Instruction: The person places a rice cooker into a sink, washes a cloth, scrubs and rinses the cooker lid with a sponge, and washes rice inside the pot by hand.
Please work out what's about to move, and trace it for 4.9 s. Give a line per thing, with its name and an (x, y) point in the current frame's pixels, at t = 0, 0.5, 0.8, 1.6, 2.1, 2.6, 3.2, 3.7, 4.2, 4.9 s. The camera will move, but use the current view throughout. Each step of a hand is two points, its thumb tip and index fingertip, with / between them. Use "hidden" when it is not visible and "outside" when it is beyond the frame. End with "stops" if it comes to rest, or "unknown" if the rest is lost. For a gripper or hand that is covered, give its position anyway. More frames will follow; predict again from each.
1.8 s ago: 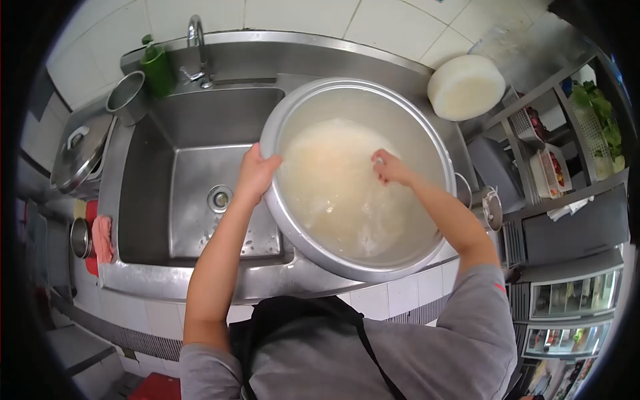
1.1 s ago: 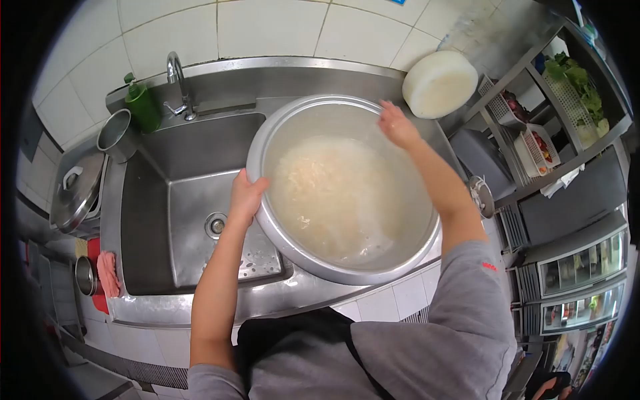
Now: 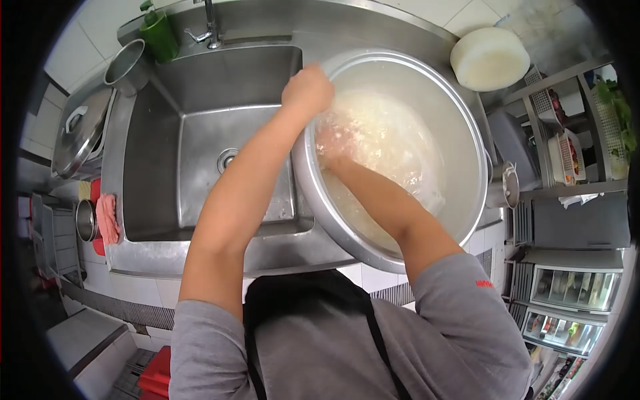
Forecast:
large metal rice cooker pot: (390, 160) (397, 156) (394, 156) (398, 150) (400, 154) (393, 143) (401, 140) (397, 135) (392, 138) (403, 129)
left hand: (331, 83)/(307, 75) (332, 92)/(315, 87) (327, 92)/(316, 86) (327, 99)/(313, 98) (328, 97)/(318, 93) (327, 102)/(316, 100) (330, 97)/(318, 95) (330, 119)/(320, 115) (323, 67)/(297, 43) (333, 82)/(316, 74)
right hand: (310, 134)/(321, 118) (330, 139)/(338, 118) (342, 199)/(335, 175) (331, 111)/(335, 100) (335, 157)/(338, 136) (337, 124)/(346, 101) (337, 165)/(332, 145) (327, 114)/(338, 102) (332, 185)/(330, 167) (370, 87)/(377, 86)

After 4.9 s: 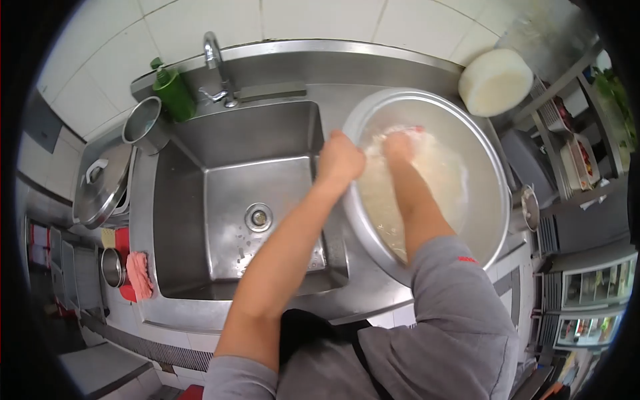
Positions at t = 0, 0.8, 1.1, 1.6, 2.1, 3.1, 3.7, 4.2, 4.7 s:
large metal rice cooker pot: (426, 186) (428, 186) (428, 190) (428, 189) (424, 186) (420, 209) (411, 215) (416, 224) (414, 222)
left hand: (356, 147)/(339, 138) (360, 149)/(345, 144) (360, 149)/(346, 144) (360, 150)/(347, 148) (382, 248)/(371, 233) (355, 186)/(334, 169) (365, 237)/(353, 220) (352, 169)/(343, 154) (352, 205)/(343, 193)
right hand: (388, 135)/(394, 133) (366, 151)/(370, 149) (362, 185)/(360, 180) (366, 213)/(367, 198) (371, 134)/(381, 128) (370, 170)/(373, 157) (388, 166)/(399, 150) (368, 214)/(370, 193) (373, 172)/(390, 155)

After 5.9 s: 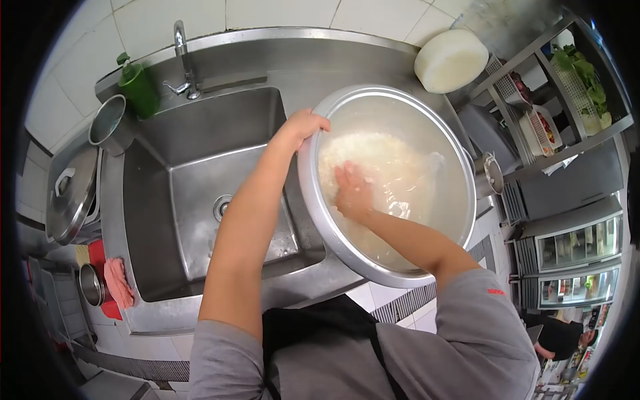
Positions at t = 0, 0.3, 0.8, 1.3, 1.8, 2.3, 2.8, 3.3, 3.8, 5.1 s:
large metal rice cooker pot: (387, 184) (399, 183) (399, 186) (401, 189) (403, 192) (405, 194) (408, 195) (419, 182) (446, 176) (441, 156)
left hand: (333, 122)/(323, 117) (345, 182)/(335, 169) (341, 146)/(324, 130) (354, 210)/(337, 193) (358, 212)/(343, 196) (360, 218)/(343, 205) (348, 167)/(342, 155) (362, 215)/(347, 203) (420, 220)/(403, 215) (387, 152)/(374, 147)
right hand: (339, 183)/(341, 162) (343, 157)/(355, 136) (339, 169)/(346, 150) (370, 131)/(384, 123) (348, 187)/(351, 180) (352, 145)/(358, 143) (358, 169)/(362, 171) (343, 146)/(352, 133) (399, 200)/(388, 184) (377, 161)/(371, 146)

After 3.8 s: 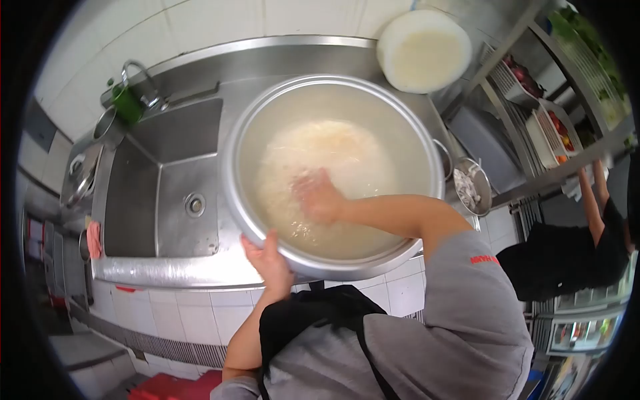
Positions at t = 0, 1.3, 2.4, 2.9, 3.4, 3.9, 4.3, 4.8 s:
large metal rice cooker pot: (333, 176) (348, 153) (344, 157) (341, 157) (343, 159) (347, 155) stops
left hand: (272, 227)/(257, 217) (257, 149)/(246, 144) (263, 146)/(246, 141) (260, 147)/(246, 141) (267, 148)/(254, 142) (268, 143)/(255, 138) (267, 145)/(253, 139) (277, 164)/(268, 160)
right hand: (304, 208)/(295, 189) (295, 164)/(290, 148) (289, 153)/(291, 151) (297, 153)/(298, 153) (312, 169)/(307, 153) (297, 185)/(292, 170) (315, 206)/(302, 195) (306, 193)/(293, 176)

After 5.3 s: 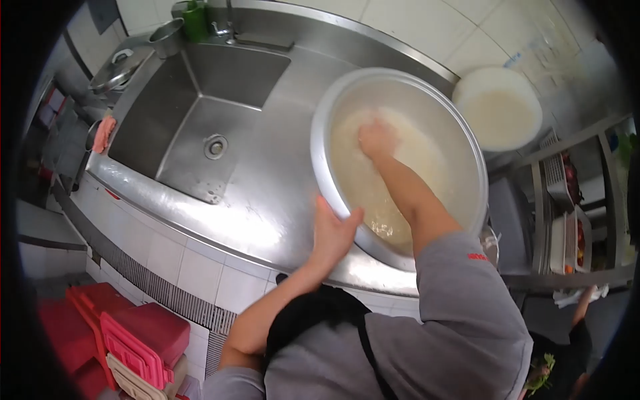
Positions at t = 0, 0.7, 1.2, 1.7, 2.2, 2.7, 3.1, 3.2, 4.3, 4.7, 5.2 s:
left hand: (359, 206)/(339, 192) (331, 108)/(323, 87) (331, 109)/(323, 94) (327, 111)/(319, 89) (326, 106)/(316, 87) (325, 101)/(316, 89) stops
right hand: (365, 122)/(378, 109) (330, 185)/(328, 177) (400, 151)/(398, 141) (383, 181)/(383, 168) (374, 145)/(376, 132) (396, 190)/(396, 167) (389, 184)/(378, 168) (385, 167)/(375, 154) (411, 139)/(407, 134) (412, 141)/(412, 140) (372, 127)/(375, 127)

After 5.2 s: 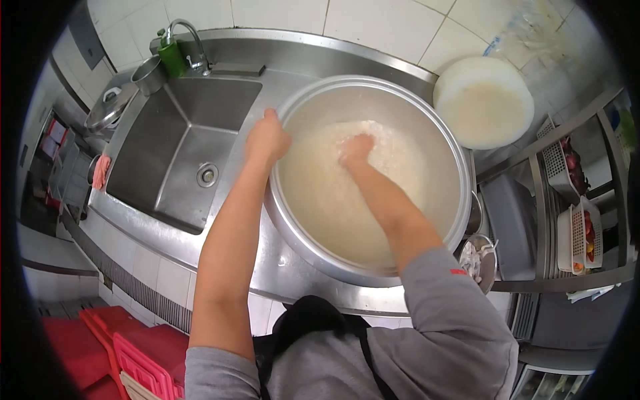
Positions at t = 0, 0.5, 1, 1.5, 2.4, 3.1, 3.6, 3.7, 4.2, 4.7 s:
large metal rice cooker pot: (368, 179) (374, 179) (376, 178) (378, 175) (368, 169) (367, 155) (363, 151) (361, 151) (360, 148) (355, 150)
left hand: (278, 130)/(271, 117) (284, 137)/(271, 122) (290, 144)/(276, 130) (300, 151)/(289, 147) (281, 150)/(260, 130) (290, 142)/(277, 130) (294, 145)/(285, 138) (294, 145)/(284, 135) (296, 154)/(286, 147) (294, 156)/(286, 147)
right hand: (349, 143)/(354, 141) (317, 153)/(319, 144) (324, 159)/(327, 154) (328, 154)/(331, 150) (313, 187)/(313, 168) (321, 165)/(322, 149) (319, 166)/(318, 153) (322, 172)/(320, 155) (321, 132)/(322, 129) (309, 156)/(308, 149)

